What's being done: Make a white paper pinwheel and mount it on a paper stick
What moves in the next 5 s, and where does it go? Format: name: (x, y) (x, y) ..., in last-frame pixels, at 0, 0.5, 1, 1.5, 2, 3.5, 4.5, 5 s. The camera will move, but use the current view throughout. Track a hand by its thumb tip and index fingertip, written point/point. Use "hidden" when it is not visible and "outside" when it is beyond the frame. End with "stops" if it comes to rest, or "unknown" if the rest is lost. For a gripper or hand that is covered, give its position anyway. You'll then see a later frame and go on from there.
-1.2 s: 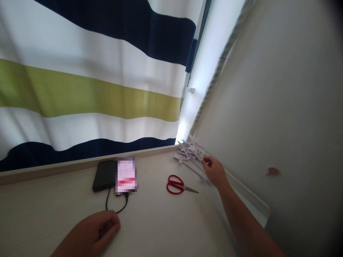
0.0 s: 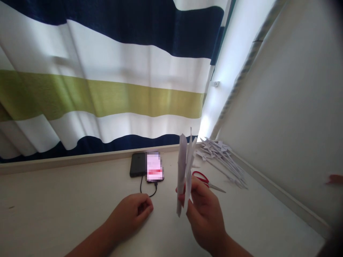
white paper pinwheel on a stick: (184, 168) (188, 169) (190, 167) (173, 183) (175, 185) (166, 181) (160, 189) (157, 197)
left hand: (151, 208)/(150, 213) (153, 206)/(150, 212) (153, 207)/(151, 212) (168, 230)/(169, 226) (172, 244)/(171, 237) (151, 208)/(147, 179) (145, 198)/(144, 180) (127, 183)/(140, 185)
right hand: (181, 198)/(182, 194) (185, 202)/(186, 198) (186, 198)/(186, 195) (173, 207)/(174, 207) (173, 218)/(173, 214) (165, 212)/(166, 212) (163, 215)/(161, 216) unknown

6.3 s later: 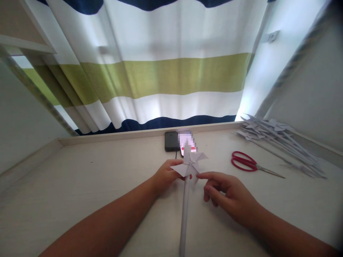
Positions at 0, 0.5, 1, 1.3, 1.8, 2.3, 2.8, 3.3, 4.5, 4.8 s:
white paper pinwheel on a stick: (188, 176) (189, 186) (194, 191) stops
left hand: (190, 174)/(192, 174) (194, 181)/(195, 172) (197, 185)/(198, 172) (198, 185)/(197, 173) (198, 183)/(196, 173) (199, 182)/(198, 174) (199, 184)/(197, 175) stops
right hand: (205, 188)/(197, 179) (208, 180)/(204, 172) (209, 180)/(209, 183) (209, 179)/(209, 181) (210, 177)/(211, 183) (211, 177)/(212, 181) (208, 179)/(210, 181) stops

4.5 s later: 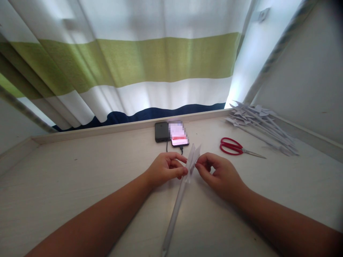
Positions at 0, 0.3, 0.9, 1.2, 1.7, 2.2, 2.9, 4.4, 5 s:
white paper pinwheel on a stick: (185, 178) (185, 178) (185, 178) (185, 178) (185, 178) (185, 178) (176, 149) (267, 124) hidden
left hand: (188, 172)/(188, 164) (188, 172)/(187, 164) (188, 172)/(188, 163) (189, 172)/(188, 164) (188, 172)/(188, 164) (188, 171)/(187, 163) (171, 146)/(169, 145) (183, 160)/(169, 165) (183, 162)/(170, 169)
right hand: (198, 167)/(198, 170) (198, 167)/(199, 168) (199, 167)/(200, 169) (198, 167)/(199, 167) (199, 168)/(199, 167) (198, 167)/(199, 167) (191, 180)/(200, 183) (277, 135)/(282, 135) unknown

